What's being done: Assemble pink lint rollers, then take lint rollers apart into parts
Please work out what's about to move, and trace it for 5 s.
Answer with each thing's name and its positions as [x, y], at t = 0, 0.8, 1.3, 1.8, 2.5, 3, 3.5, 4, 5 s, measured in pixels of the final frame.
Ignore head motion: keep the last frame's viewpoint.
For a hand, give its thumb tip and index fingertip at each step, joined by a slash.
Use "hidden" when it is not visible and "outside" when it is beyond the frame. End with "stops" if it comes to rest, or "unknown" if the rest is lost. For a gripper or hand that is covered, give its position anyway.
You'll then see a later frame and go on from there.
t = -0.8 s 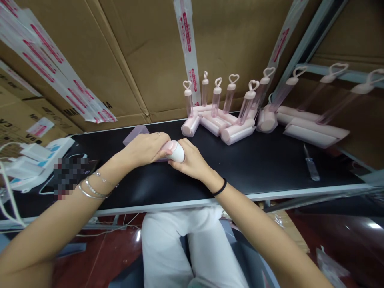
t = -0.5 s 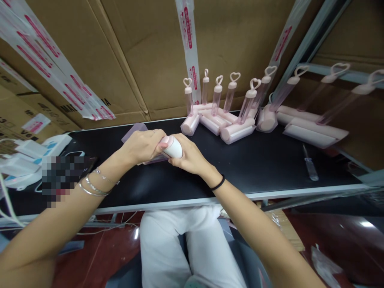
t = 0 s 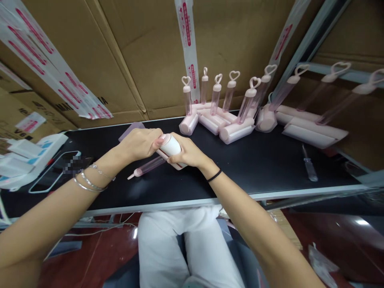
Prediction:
white lint roll: [171, 146] [153, 129] [159, 150] [161, 156] [154, 156] [152, 142] [163, 148] [160, 149] [152, 147]
pink roller bracket: [170, 161] [165, 124] [169, 150] [170, 156] [172, 148] [167, 152] [173, 155] [172, 154] [169, 153]
translucent heart-loop handle: [148, 167] [166, 142] [176, 129] [174, 138] [174, 137] [165, 133] [164, 133] [163, 132] [163, 135]
clear-handled screwdriver: [309, 165] [309, 165] [309, 165] [309, 165] [309, 165] [309, 165] [309, 165] [202, 145] [179, 134]
round pink end cap: hidden [162, 123] hidden hidden [156, 155] [158, 137] hidden hidden [161, 133]
left hand: [164, 139]/[159, 142] [158, 139]/[155, 122] [160, 149]/[161, 145] [163, 154]/[165, 153] [163, 160]/[165, 152] [160, 148]/[157, 135] [167, 155]/[166, 142] [168, 155]/[166, 138] [164, 146]/[160, 136]
right hand: [167, 159]/[166, 145] [164, 134]/[160, 121] [170, 148]/[166, 146] [173, 157]/[169, 157] [177, 155]/[177, 157] [165, 148]/[160, 132] [257, 135]/[253, 128] [191, 149]/[187, 146] [175, 139]/[171, 133]

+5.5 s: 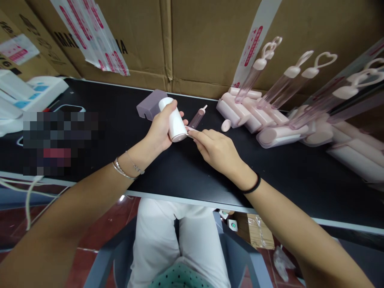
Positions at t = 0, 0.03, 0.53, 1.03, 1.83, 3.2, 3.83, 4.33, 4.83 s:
white lint roll: [173, 120] [173, 120] [179, 116] [155, 95] [151, 115] stops
pink roller bracket: [188, 130] [188, 130] [198, 138] [188, 132] [208, 134] [178, 112] [199, 139] [200, 145] [201, 147]
translucent heart-loop handle: [197, 118] [197, 118] [199, 116] [198, 118] [197, 116] [167, 118] [166, 130] [162, 135] [160, 139]
clear-handled screwdriver: [192, 137] [192, 137] [201, 130] [205, 129] [226, 127] [197, 129] [206, 146] [226, 158] [227, 158]
left hand: [179, 97]/[180, 108] [179, 98]/[180, 108] [181, 97]/[178, 101] [170, 97]/[151, 80] [196, 130]/[199, 127] [183, 113]/[182, 110] [190, 135]/[189, 134] [190, 137]/[188, 137] [194, 140]/[189, 137]
right hand: [196, 140]/[187, 133] [197, 140]/[187, 132] [185, 143]/[193, 133] [200, 141]/[198, 128] [223, 130]/[218, 128] [199, 130]/[194, 134] [200, 143]/[200, 144] [203, 150]/[200, 153] [202, 149]/[199, 152]

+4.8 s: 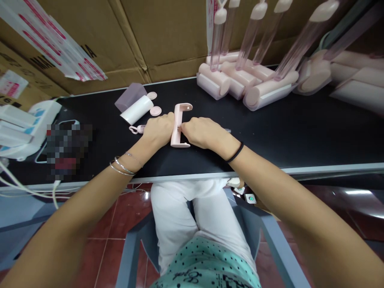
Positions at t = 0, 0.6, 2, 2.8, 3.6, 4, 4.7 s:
pink roller bracket: [178, 126] [134, 96] stops
translucent heart-loop handle: [141, 129] [146, 116] [123, 122] stops
clear-handled screwdriver: [204, 130] hidden [200, 104] [212, 113] [203, 117] [210, 100] hidden
white lint roll: [212, 82] [212, 82] [169, 102] [186, 80] [172, 88] [171, 104] [174, 114]
translucent purple roller cover: [210, 85] [210, 85] [167, 105] hidden [162, 86] stops
pink roller bracket: hidden hidden [169, 88] hidden [182, 114] [179, 100] [178, 111]
translucent heart-loop handle: [218, 35] [218, 35] [194, 59] hidden [189, 85] [195, 99] hidden
left hand: [176, 122]/[173, 122] [169, 116]/[176, 106] [164, 97]/[162, 88] unknown
right hand: [184, 129]/[185, 133] [222, 89]/[212, 87] [178, 100]/[183, 105] [190, 81]/[195, 99] [177, 93]/[185, 106] [205, 105]/[209, 107] [186, 107]/[179, 105]

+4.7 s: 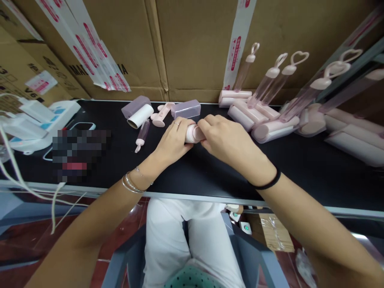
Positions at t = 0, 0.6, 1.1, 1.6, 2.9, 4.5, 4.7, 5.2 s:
clear-handled screwdriver: hidden hidden hidden [224, 135] [199, 132] [201, 143] [207, 136] [221, 125]
white lint roll: [191, 134] [188, 139] [176, 133] [171, 123] [185, 130] hidden [160, 121] [150, 123]
pink roller bracket: [199, 134] [194, 138] [197, 128] [190, 139] [196, 142] [182, 132] [189, 138] [196, 141]
round pink end cap: hidden hidden [176, 133] [173, 110] hidden [222, 128] stops
left hand: [188, 140]/[194, 125] [189, 137]/[193, 131] [186, 138]/[185, 126] [186, 128]/[177, 110] [192, 139]/[188, 125] unknown
right hand: [208, 132]/[201, 129] [200, 139]/[200, 138] [206, 135]/[198, 131] [223, 134]/[226, 130] [202, 137]/[200, 136] [194, 143]/[197, 141] [205, 140]/[205, 143] [218, 132]/[210, 138]

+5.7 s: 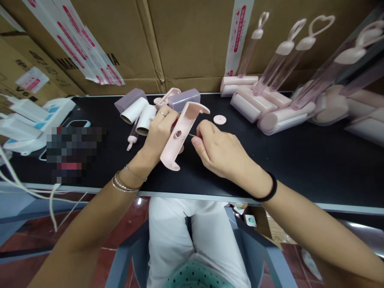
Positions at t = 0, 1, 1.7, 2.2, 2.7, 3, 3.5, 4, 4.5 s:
clear-handled screwdriver: [195, 137] [194, 145] [195, 146] [214, 132] [282, 69] [252, 93] [214, 126] [232, 155] hidden
pink roller bracket: [181, 134] [189, 142] [190, 143] [205, 132] [210, 126] [181, 108] [173, 110] [161, 113] [161, 113]
translucent heart-loop handle: hidden [159, 128] [158, 133] [164, 122] [136, 134] stops
white lint roll: [247, 106] [247, 106] [247, 106] [247, 106] [249, 105] [222, 110] [180, 107] [205, 139] [198, 127]
translucent purple roller cover: [245, 108] [245, 108] [245, 108] [245, 108] [247, 107] [221, 112] [179, 109] [205, 142] [201, 128]
pink roller bracket with heart-loop handle: [251, 99] [251, 99] [251, 99] [251, 99] [257, 99] [227, 103] [187, 100] [192, 119] [189, 118]
left hand: [183, 124]/[179, 129] [184, 131]/[183, 137] [183, 134]/[184, 138] [184, 124]/[180, 115] [203, 156]/[207, 151] [182, 127]/[185, 121] [175, 115]/[162, 89] unknown
right hand: [192, 140]/[194, 134] [196, 150]/[198, 156] [196, 148]/[199, 156] [218, 138]/[214, 135] [261, 85]/[271, 78] [223, 94]/[228, 92] [192, 88]/[198, 94] [193, 121]/[199, 129] [191, 143]/[194, 112]

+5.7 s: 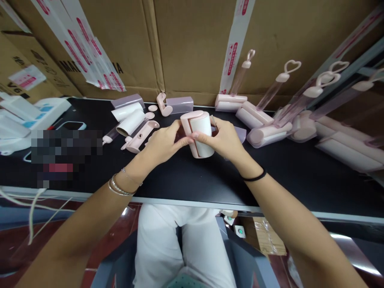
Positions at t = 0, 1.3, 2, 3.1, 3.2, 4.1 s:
white lint roll: [202, 135] [191, 145] [198, 137] [187, 139] stops
pink roller bracket with heart-loop handle: [190, 134] [181, 153] [176, 146] [168, 124] stops
left hand: [194, 140]/[186, 128] [185, 138]/[187, 129] [172, 121]/[180, 114] [193, 147]/[192, 118] stops
right hand: [189, 136]/[195, 128] [184, 157]/[178, 140] [188, 148]/[190, 131] [204, 131]/[203, 137] stops

